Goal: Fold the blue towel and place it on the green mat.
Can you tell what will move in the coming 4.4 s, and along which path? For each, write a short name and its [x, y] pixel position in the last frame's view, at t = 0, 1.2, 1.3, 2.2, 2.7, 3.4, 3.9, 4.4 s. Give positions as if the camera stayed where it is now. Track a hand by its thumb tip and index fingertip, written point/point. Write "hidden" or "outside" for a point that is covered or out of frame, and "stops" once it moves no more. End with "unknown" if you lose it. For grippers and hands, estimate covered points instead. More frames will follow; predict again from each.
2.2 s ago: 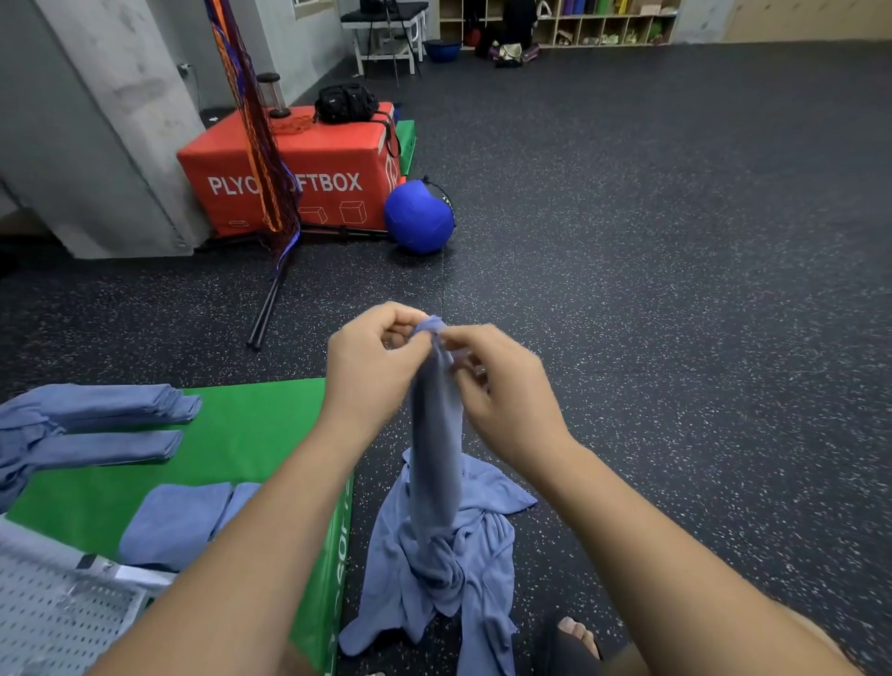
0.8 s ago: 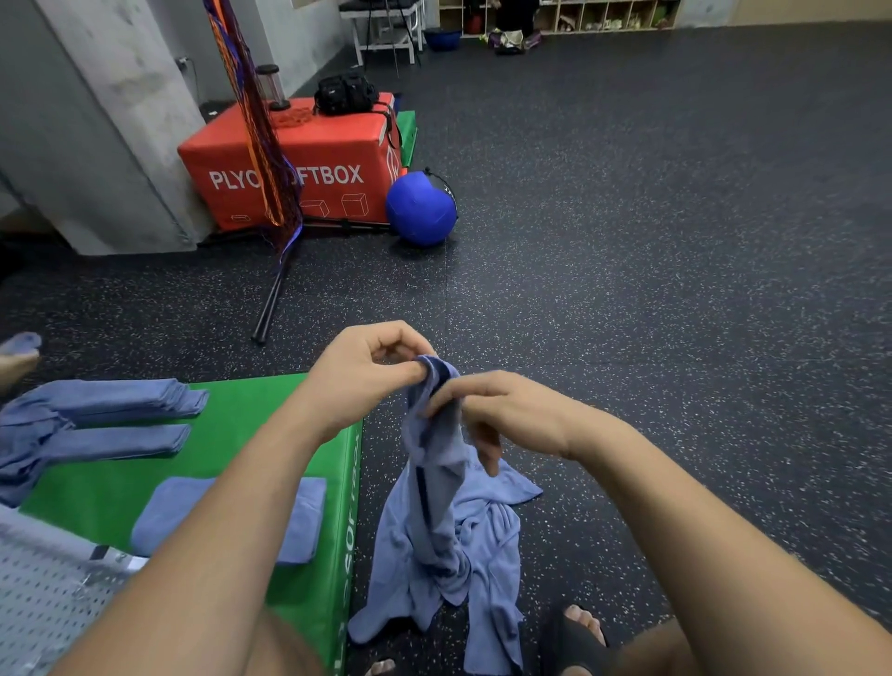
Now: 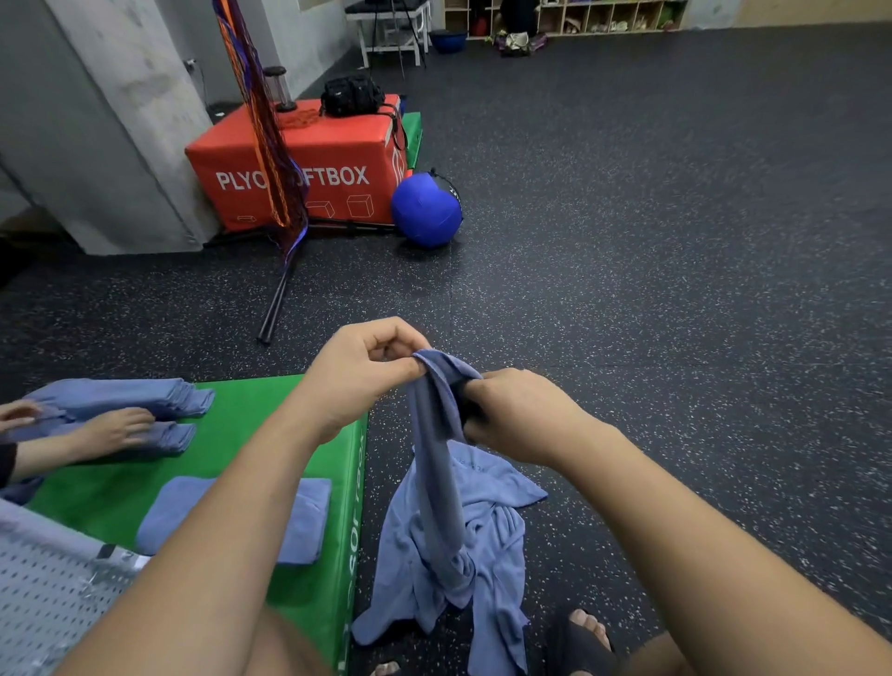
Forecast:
blue towel: [439, 453] [447, 448] [447, 448] [436, 429] [475, 437] [540, 404] [539, 404] [512, 428]
left hand: [417, 370]/[426, 359] [405, 352]/[410, 343] [404, 352]/[412, 342] [407, 343]/[409, 334] [467, 356]/[468, 349] [496, 456]/[490, 438] [498, 407]/[480, 403] [485, 383]/[470, 369]
right hand: [472, 415]/[480, 415] [485, 400]/[486, 387] [484, 411]/[485, 404] [516, 381]/[528, 370] [472, 367]/[474, 351] [561, 267]/[562, 271] [537, 305]/[551, 293] [490, 374]/[514, 371]

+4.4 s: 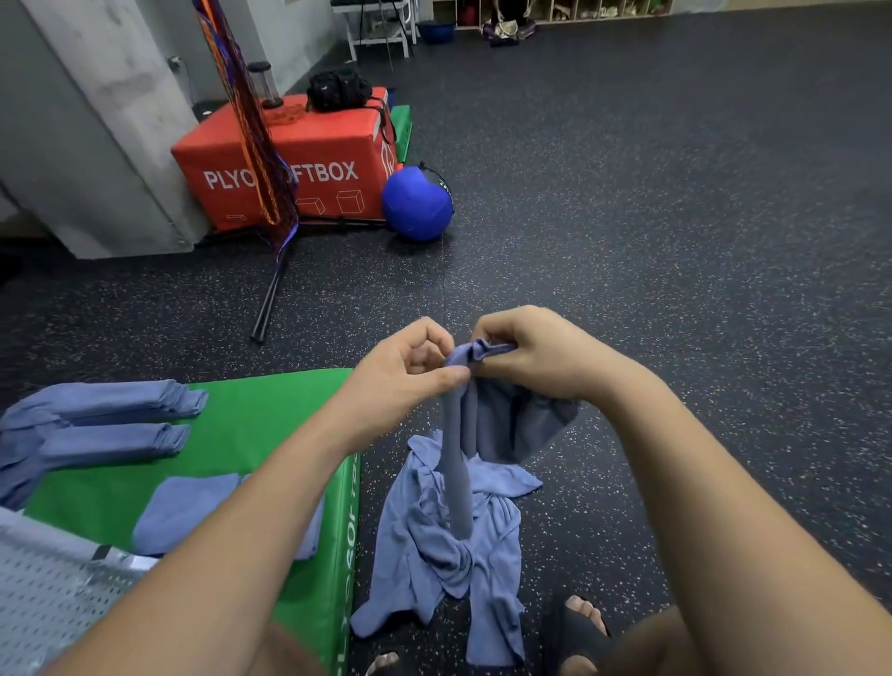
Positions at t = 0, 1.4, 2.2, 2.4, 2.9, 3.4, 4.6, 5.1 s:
blue towel: [495, 418] [473, 464] [501, 392] [516, 392] [481, 414] [435, 455] [433, 419] [473, 412]
left hand: [466, 374]/[452, 361] [454, 391]/[449, 390] [404, 366]/[392, 362] [402, 355]/[393, 359] [384, 347]/[403, 340] [382, 362]/[377, 347] [437, 355]/[437, 346] [433, 359]/[425, 339]
right hand: [472, 365]/[496, 362] [448, 411]/[450, 393] [507, 348]/[517, 346] [515, 352]/[525, 350] [508, 350]/[515, 336] [478, 344]/[487, 318] [447, 363]/[456, 328] [465, 337]/[476, 339]

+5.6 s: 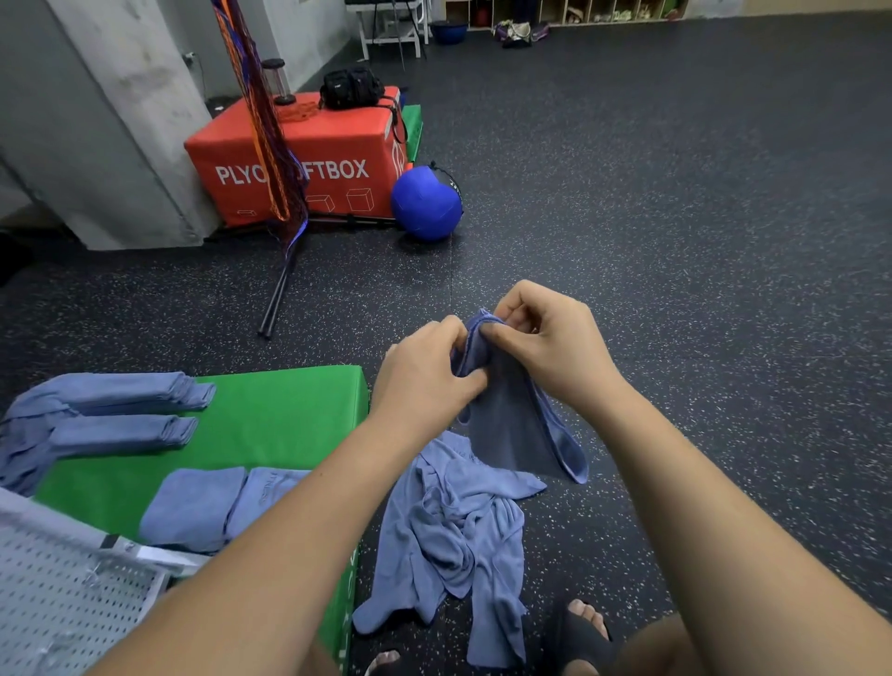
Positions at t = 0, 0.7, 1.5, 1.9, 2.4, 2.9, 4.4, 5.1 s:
blue towel: [516, 411] [497, 384] [433, 434] [489, 428] [517, 363] [514, 335] [439, 389] [319, 392]
left hand: [488, 373]/[457, 359] [447, 373]/[427, 363] [462, 385]/[460, 352] [464, 394]/[464, 356] [455, 417]/[441, 404] [404, 374]/[402, 365] [462, 350]/[452, 333] [288, 380]/[297, 344]
right hand: [489, 330]/[504, 330] [511, 321]/[526, 317] [449, 394]/[470, 369] [469, 349]/[470, 345] [544, 278]/[548, 279] [610, 254]/[611, 259] [465, 352]/[443, 334] [350, 428]/[357, 407]

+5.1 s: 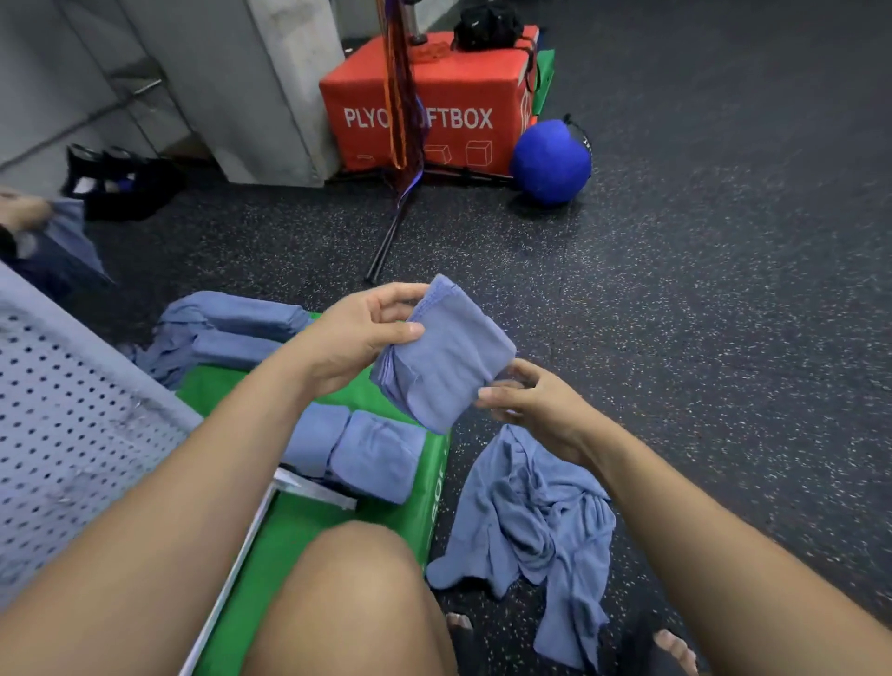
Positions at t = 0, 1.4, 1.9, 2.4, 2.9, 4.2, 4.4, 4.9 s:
blue towel: [443, 354] [380, 452] stops
blue towel: hidden hidden [517, 483] [524, 492] [534, 447] [624, 464] [587, 439] [610, 421]
left hand: [421, 338]/[433, 301] [379, 416]/[383, 407] [494, 478]/[494, 472] [495, 478]/[493, 484] [494, 421]/[492, 427] [617, 344]/[620, 352] [600, 325]/[599, 334] [627, 378]/[614, 350]
right hand: [476, 400]/[480, 377] [420, 443]/[418, 437] [530, 488]/[528, 489] [543, 501]/[542, 497] [565, 402]/[570, 404] [661, 329]/[651, 328] [633, 375]/[640, 337] [642, 343]/[644, 327]

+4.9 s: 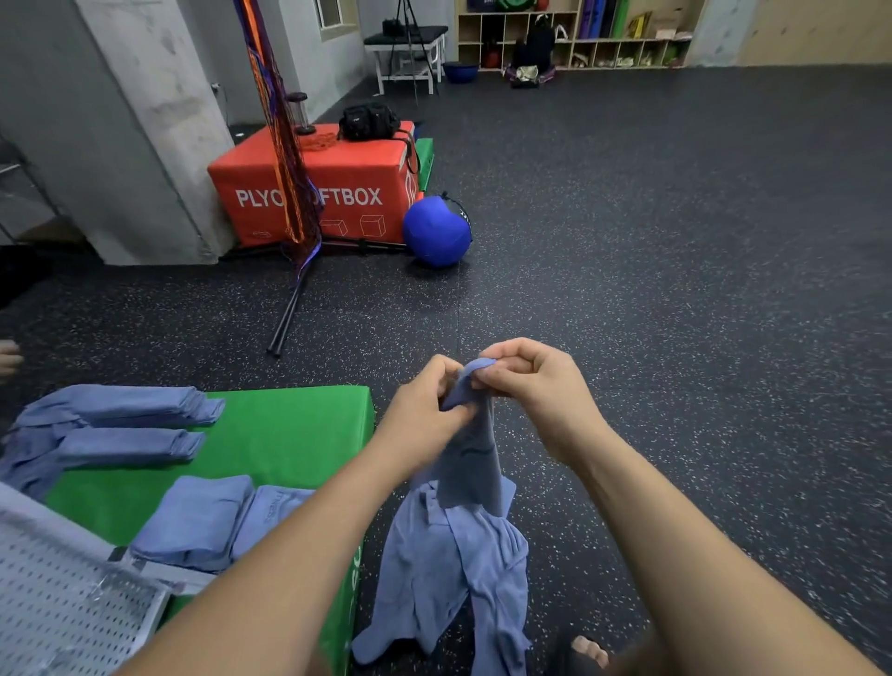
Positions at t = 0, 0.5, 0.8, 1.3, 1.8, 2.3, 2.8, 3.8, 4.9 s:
blue towel: [471, 443] [523, 440] [523, 441] [501, 449] [471, 487] [471, 478] [449, 448] [489, 455] [538, 423]
left hand: [479, 406]/[468, 385] [432, 406]/[434, 408] [403, 381]/[403, 383] [461, 372]/[457, 381] [466, 378]/[471, 376] [454, 369]/[465, 362] [458, 373]/[473, 358] [465, 384]/[461, 373] [515, 426]/[509, 425]
right hand: [483, 377]/[484, 364] [580, 335]/[587, 345] [605, 328]/[610, 341] [545, 352]/[551, 365] [484, 370]/[491, 381] [471, 387]/[462, 379] [488, 380]/[481, 367] [471, 400]/[481, 349] [517, 339]/[535, 337]

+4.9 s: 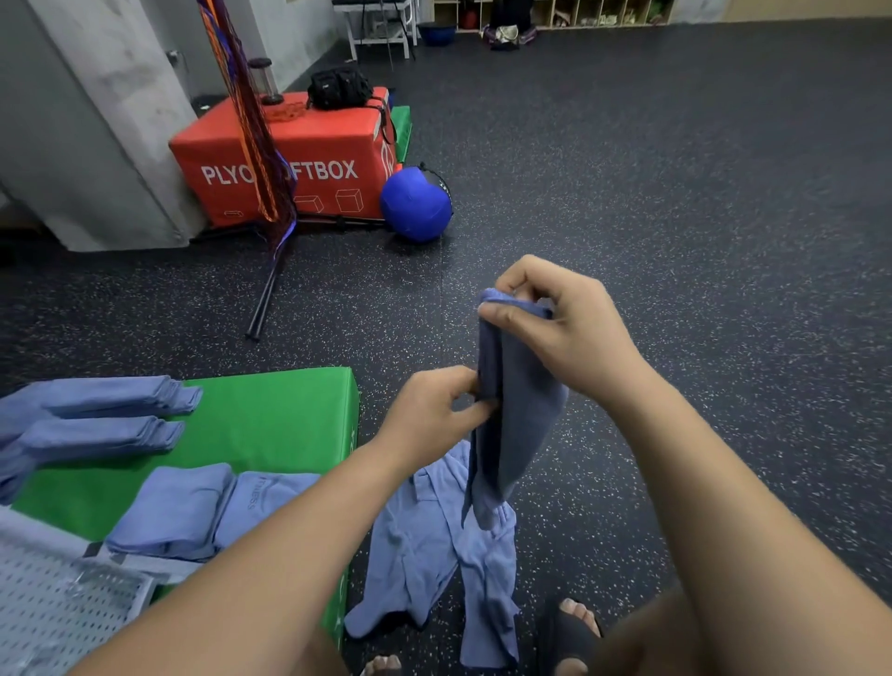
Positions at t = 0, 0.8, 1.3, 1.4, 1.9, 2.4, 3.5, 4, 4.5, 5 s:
blue towel: [513, 397] [497, 415] [481, 463] [478, 457] [497, 412] [506, 385] [471, 453] [464, 448] [466, 465] [480, 453]
left hand: [491, 402]/[486, 400] [465, 435]/[423, 437] [475, 417]/[443, 424] [472, 423]/[444, 428] [471, 410]/[449, 410] [455, 409]/[444, 409] [441, 394]/[438, 408] [444, 380]/[429, 399] [435, 389]/[432, 394] [427, 411]/[439, 401]
right hand: [486, 311]/[506, 308] [508, 330]/[526, 314] [473, 429]/[478, 414] [480, 419]/[487, 407] [501, 366]/[513, 363] [531, 333]/[536, 334] [470, 405]/[477, 380] [446, 409]/[472, 403] [454, 401]/[482, 400] [458, 399]/[486, 398]

